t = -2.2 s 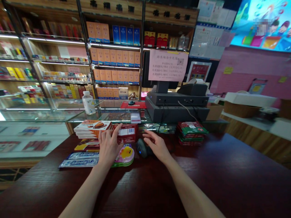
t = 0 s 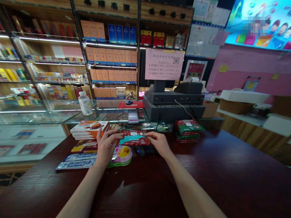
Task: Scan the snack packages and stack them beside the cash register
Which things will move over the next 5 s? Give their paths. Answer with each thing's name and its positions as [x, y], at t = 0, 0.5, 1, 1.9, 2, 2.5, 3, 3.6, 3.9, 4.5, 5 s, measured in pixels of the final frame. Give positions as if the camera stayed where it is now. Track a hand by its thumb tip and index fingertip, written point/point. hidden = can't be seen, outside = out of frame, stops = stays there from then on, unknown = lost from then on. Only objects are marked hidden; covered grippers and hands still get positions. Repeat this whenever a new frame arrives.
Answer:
red and teal snack packet: [134, 137] [133, 137] [137, 136] [183, 125] [187, 124] [192, 122] stops
left hand: [119, 138]/[122, 138] [119, 138]/[122, 138] [123, 140]/[126, 139] [173, 126]/[174, 127] [176, 125]/[177, 126] [181, 122]/[183, 123] [180, 123]/[182, 123] [174, 125]/[182, 122] [169, 126]/[177, 123] [149, 130]/[155, 126] [127, 133]/[132, 131]
right hand: [147, 138]/[144, 136] [143, 148]/[143, 134] [148, 147]/[147, 132] [195, 135]/[193, 122] [198, 133]/[196, 122] [203, 129]/[198, 119] [201, 128]/[197, 119] [204, 128]/[201, 117] [203, 129]/[198, 117] [179, 134]/[173, 122] [157, 139]/[151, 128]

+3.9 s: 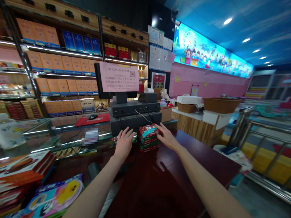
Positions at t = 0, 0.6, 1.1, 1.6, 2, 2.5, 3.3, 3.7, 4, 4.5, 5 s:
white and orange Dove chocolate box: [22, 167] [22, 167] [22, 167] [22, 167] [22, 167] [22, 167] [30, 163] [48, 154] [72, 147] [96, 144] [98, 147]
left hand: [129, 139]/[137, 134] [104, 150]/[113, 143] [73, 163]/[83, 157] [48, 175]/[62, 166] [15, 180]/[29, 169] outside outside outside [18, 168]/[18, 161] [59, 164]/[56, 158] [63, 171]/[60, 155]
right hand: [158, 135]/[154, 125] [137, 147]/[132, 135] [114, 160]/[107, 147] [91, 171]/[84, 159] [65, 180]/[59, 167] [37, 187]/[38, 169] [16, 186]/[28, 168] [49, 171]/[57, 156] [79, 159]/[81, 149] [105, 153]/[106, 145] [109, 155]/[109, 145]

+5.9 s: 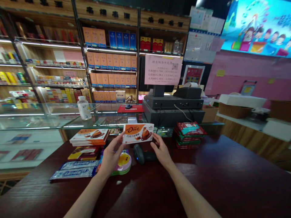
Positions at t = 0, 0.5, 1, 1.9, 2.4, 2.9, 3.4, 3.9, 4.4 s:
white and orange Dove chocolate box: [138, 133] [129, 136] [128, 139] stops
left hand: [125, 144]/[123, 134] [120, 142]/[114, 134] [119, 145]/[124, 136] [119, 144]/[119, 137] [119, 144]/[122, 140] [120, 145]/[121, 141] [120, 145]/[121, 141] [119, 145]/[121, 140] [120, 144]/[123, 138]
right hand: [152, 143]/[152, 134] [149, 144]/[150, 135] [147, 148]/[147, 137] [154, 161]/[148, 150] [150, 163]/[142, 148] [148, 163]/[143, 152] [149, 164]/[144, 153] [151, 168]/[146, 156] [148, 170]/[144, 156]

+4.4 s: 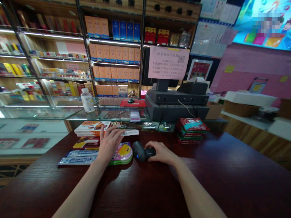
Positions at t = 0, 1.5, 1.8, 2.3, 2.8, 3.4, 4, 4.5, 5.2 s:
red and teal snack packet: [193, 125] [193, 125] [193, 125] [193, 125] [193, 125] [193, 125] [193, 125] [193, 125] [210, 124]
white and orange Dove chocolate box: [130, 133] [133, 124] [141, 125] [152, 128] [161, 130] [163, 132] [163, 132] [168, 132] [178, 133]
stack of green and red snack packets: [190, 135] [190, 135] [190, 135] [190, 135] [190, 135] [190, 135] [190, 135] [190, 135] [207, 134]
left hand: [123, 136]/[126, 130] [118, 128]/[117, 125] [130, 132]/[124, 123] [142, 131]/[138, 125] [153, 131]/[151, 128] [158, 132]/[155, 129] [156, 134]/[156, 131] [162, 134]/[161, 132] [171, 136]/[170, 133]
right hand: [149, 161]/[146, 149] [146, 142]/[148, 127] [152, 139]/[153, 127] [163, 138]/[161, 129] [172, 141]/[166, 131] [173, 140]/[167, 134] [170, 139]/[165, 134] [175, 139]/[170, 134] [184, 140]/[179, 135]

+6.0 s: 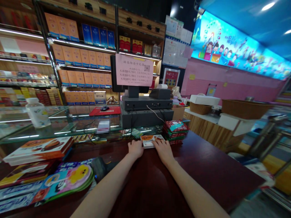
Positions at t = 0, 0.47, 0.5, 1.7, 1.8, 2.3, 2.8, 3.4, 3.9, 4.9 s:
white and orange Dove chocolate box: [40, 149] [40, 149] [40, 149] [40, 149] [40, 149] [40, 149] [40, 149] [40, 149] [39, 150] [98, 136]
left hand: [143, 148]/[144, 144] [142, 151]/[143, 146] [142, 151]/[143, 146] [121, 150]/[126, 144] [115, 150]/[121, 145] [78, 155]/[86, 148] [42, 156]/[51, 150] [15, 156]/[11, 149] outside/[2, 153] [75, 147]/[73, 140]
right hand: [157, 146]/[153, 142] [156, 146]/[152, 142] [156, 146]/[152, 142] [145, 149]/[140, 143] [142, 149]/[136, 143] [117, 150]/[111, 145] [84, 154]/[82, 150] [60, 156]/[59, 146] [53, 160]/[58, 146] [115, 147]/[114, 139]

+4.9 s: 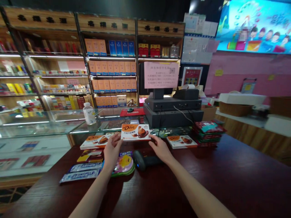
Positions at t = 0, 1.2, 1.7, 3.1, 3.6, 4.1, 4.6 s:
white and orange Dove chocolate box: [135, 132] [128, 138] [129, 140] [131, 143] [128, 140] [123, 138] [128, 136]
black handheld barcode scanner: [145, 161] [145, 161] [144, 160] [148, 155] [147, 160] stops
left hand: [122, 140]/[118, 134] [121, 144]/[121, 138] [122, 146]/[122, 138] [124, 148]/[125, 138] [121, 145]/[124, 137] [116, 143]/[119, 137] unknown
right hand: [150, 142]/[148, 136] [151, 158]/[148, 143] [152, 166]/[145, 151] [156, 164]/[149, 143] [154, 166]/[147, 149] [153, 161]/[147, 148] [151, 151]/[149, 142]

